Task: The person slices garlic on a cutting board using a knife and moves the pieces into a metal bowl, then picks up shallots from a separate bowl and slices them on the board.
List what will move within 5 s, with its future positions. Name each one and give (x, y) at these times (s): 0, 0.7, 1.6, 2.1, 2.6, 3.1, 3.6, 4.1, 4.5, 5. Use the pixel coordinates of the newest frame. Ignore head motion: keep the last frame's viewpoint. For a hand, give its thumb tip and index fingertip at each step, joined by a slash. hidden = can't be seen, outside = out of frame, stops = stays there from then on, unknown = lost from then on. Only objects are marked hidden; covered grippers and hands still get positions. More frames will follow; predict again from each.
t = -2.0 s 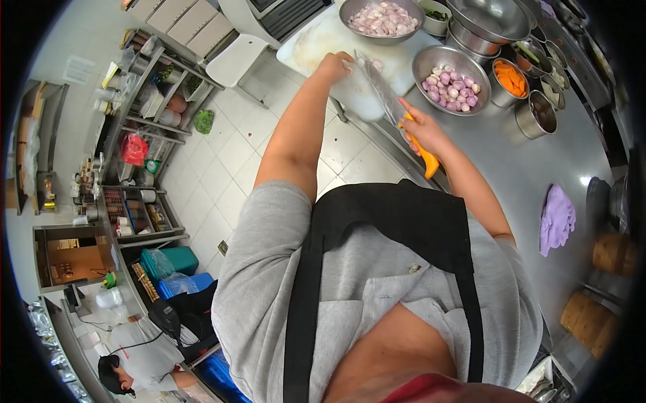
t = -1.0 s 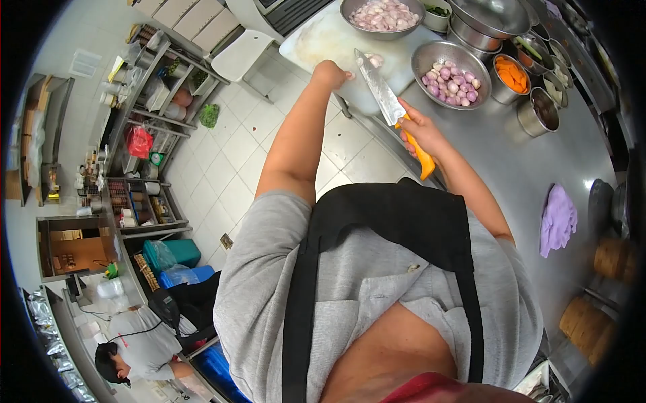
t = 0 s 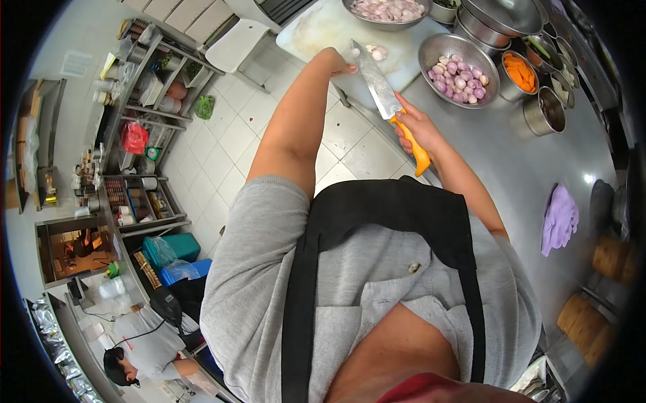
chef's knife with yellow-orange handle: (388, 108) (386, 104) (388, 101) (384, 104) (378, 99) (381, 107) (403, 97) (406, 102) (400, 109) (395, 111)
peeled shallot half: (380, 53) (380, 53) (380, 53) (380, 53) (380, 53) (380, 53) (362, 51) (345, 50) (358, 60) (344, 68)
left hand: (360, 68)/(334, 69) (360, 70)/(337, 70) (359, 68)/(335, 63) (361, 68)/(338, 69) (359, 69)/(337, 69) (358, 61)/(336, 61) (351, 50)/(355, 36) (346, 53)/(344, 39) (361, 62)/(347, 57) (350, 69)/(333, 76)
right hand: (398, 113)/(395, 94) (397, 109)/(393, 92) (394, 107)/(392, 87) (393, 108)/(391, 90) (387, 105)/(386, 87) (388, 111)/(385, 91) (408, 110)/(403, 80) (415, 111)/(411, 86) (410, 116)/(406, 95) (405, 119)/(400, 97)

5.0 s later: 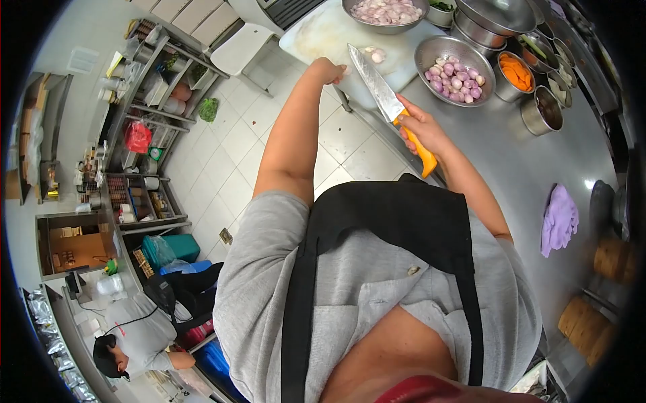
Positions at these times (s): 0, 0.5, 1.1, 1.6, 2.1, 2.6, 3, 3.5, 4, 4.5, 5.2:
chef's knife with yellow-orange handle: (392, 109) (384, 116) (380, 116) (374, 116) (386, 124) (403, 104) (401, 92) (433, 114) (401, 116) (409, 102) (412, 116)
left hand: (349, 70)/(333, 77) (352, 70)/(332, 69) (353, 71)/(333, 71) (352, 72)/(332, 71) (353, 66)/(331, 67) (349, 59)/(342, 62) (387, 79)/(399, 69) (361, 47)/(364, 46) (356, 31)/(352, 32) (386, 32)/(393, 27) (445, 54)/(443, 48)
right hand: (401, 116)/(396, 96) (396, 121)/(389, 103) (390, 122)/(388, 105) (384, 121)/(380, 103) (395, 127)/(389, 110) (410, 116)/(403, 92) (415, 108)/(404, 85) (446, 142)/(442, 116) (419, 130)/(413, 104) (420, 119)/(413, 95) (423, 129)/(414, 104)

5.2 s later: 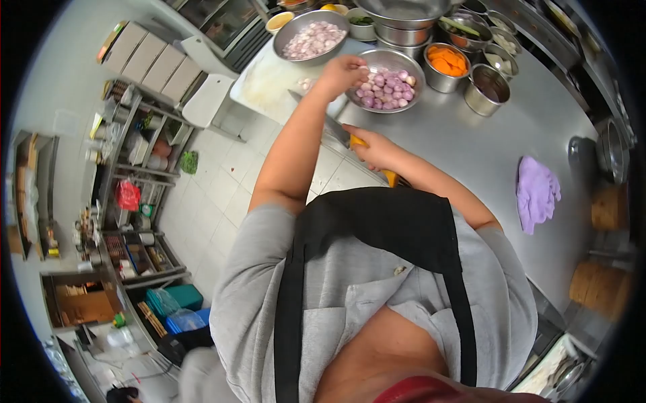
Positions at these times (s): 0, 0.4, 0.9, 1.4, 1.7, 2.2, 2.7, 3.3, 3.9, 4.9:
chef's knife with yellow-orange handle: (344, 137) (332, 128) (328, 127) (320, 124) (326, 130) (328, 132) (328, 129) (339, 135) stops
whole peeled shallot: (363, 70) (287, 95) (290, 103) (289, 103) (290, 102) stops
left hand: (364, 69)/(364, 63) (285, 92)/(285, 87) (291, 94)/(288, 97) (293, 95)/(289, 98) (292, 96)/(289, 98) (292, 95)/(289, 98) (292, 94)/(289, 97) (294, 96)/(291, 99) (293, 92)/(288, 93) (295, 90)/(294, 93)
right hand: (356, 146)/(345, 125) (340, 136)/(332, 117) (347, 144)/(333, 122) (333, 136)/(321, 115) (347, 149)/(332, 125) (345, 148)/(331, 124) (341, 138)/(326, 117) (350, 144)/(339, 124) (345, 137)/(332, 115) (354, 149)/(342, 125)

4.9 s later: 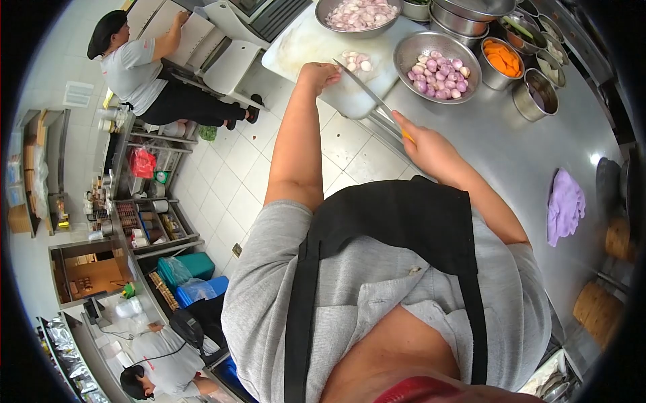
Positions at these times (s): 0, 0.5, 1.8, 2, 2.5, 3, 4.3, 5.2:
chef's knife with yellow-orange handle: (390, 117) (379, 106) (378, 110) (378, 110) (383, 116) (389, 111) (371, 110) (399, 125)
whole peeled shallot: (335, 72) (334, 71) (334, 72) (334, 71) (334, 72) (334, 70) (327, 72) (324, 65)
left hand: (339, 63)/(337, 65) (338, 66)/(337, 65) (338, 64)/(335, 64) (337, 64)/(335, 64) (336, 63)/(335, 65) (334, 67)/(333, 67) (335, 71)/(318, 79) (326, 62)/(319, 61)
right hand: (408, 138)/(397, 110) (392, 122)/(380, 94) (393, 126)/(381, 100) (390, 122)/(379, 97) (398, 135)/(388, 107) (398, 123)/(389, 97) (382, 118)/(376, 101) (410, 136)/(400, 113)

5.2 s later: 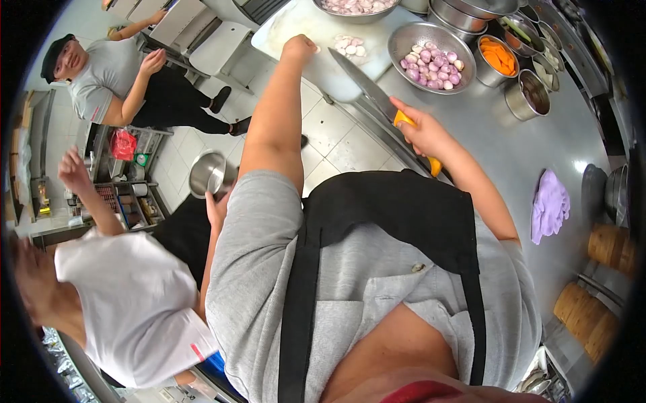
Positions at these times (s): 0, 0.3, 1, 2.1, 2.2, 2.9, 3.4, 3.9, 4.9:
chef's knife with yellow-orange handle: (390, 111) (399, 113) (385, 99) (377, 112) (378, 110) (371, 110) (375, 113) (374, 113) (375, 118)
whole peeled shallot: (315, 47) (319, 43) (332, 60) (325, 58) stops
left hand: (317, 45)/(310, 43) (324, 42)/(318, 38) (331, 62)/(327, 53) (331, 61)/(313, 62) stops
right hand: (400, 122)/(391, 99) (411, 127)/(402, 98) (400, 115)/(392, 90) (393, 121)/(386, 102) (393, 120)/(386, 101) (385, 120)/(380, 102) (391, 122)/(384, 105) stops

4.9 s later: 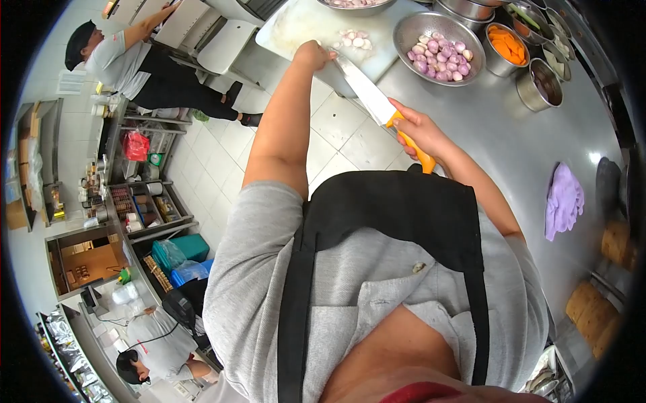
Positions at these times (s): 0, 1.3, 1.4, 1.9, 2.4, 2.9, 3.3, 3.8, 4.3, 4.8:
chef's knife with yellow-orange handle: (383, 113) (384, 99) (378, 99) (370, 95) (359, 90) (377, 98) (377, 80) (405, 102) (377, 90) (349, 85)
whole peeled shallot: (332, 53) (322, 49) (324, 50) (323, 48) (322, 48) (324, 43) hidden hidden hidden hidden
small pile of shallot slices: (354, 40) (354, 40) (354, 40) (354, 40) (354, 40) (354, 40) (354, 40) (354, 40) (352, 33) outside
left hand: (339, 53)/(321, 54) (320, 46)/(315, 39) (320, 47)/(311, 42) (327, 51)/(311, 49) (328, 51)/(310, 48) (328, 43)/(313, 45) (332, 37)/(332, 27) (330, 34)/(334, 28) (358, 27)/(340, 18) (331, 24)/(325, 18)
right hand: (397, 120)/(387, 101) (396, 108)/(389, 87) (392, 108)/(386, 88) (384, 101)/(378, 86) (372, 97)/(368, 81) (387, 107)/(380, 88) (393, 104)/(379, 77) (418, 131)/(412, 100) (388, 103)/(391, 84) (362, 96)/(359, 75)

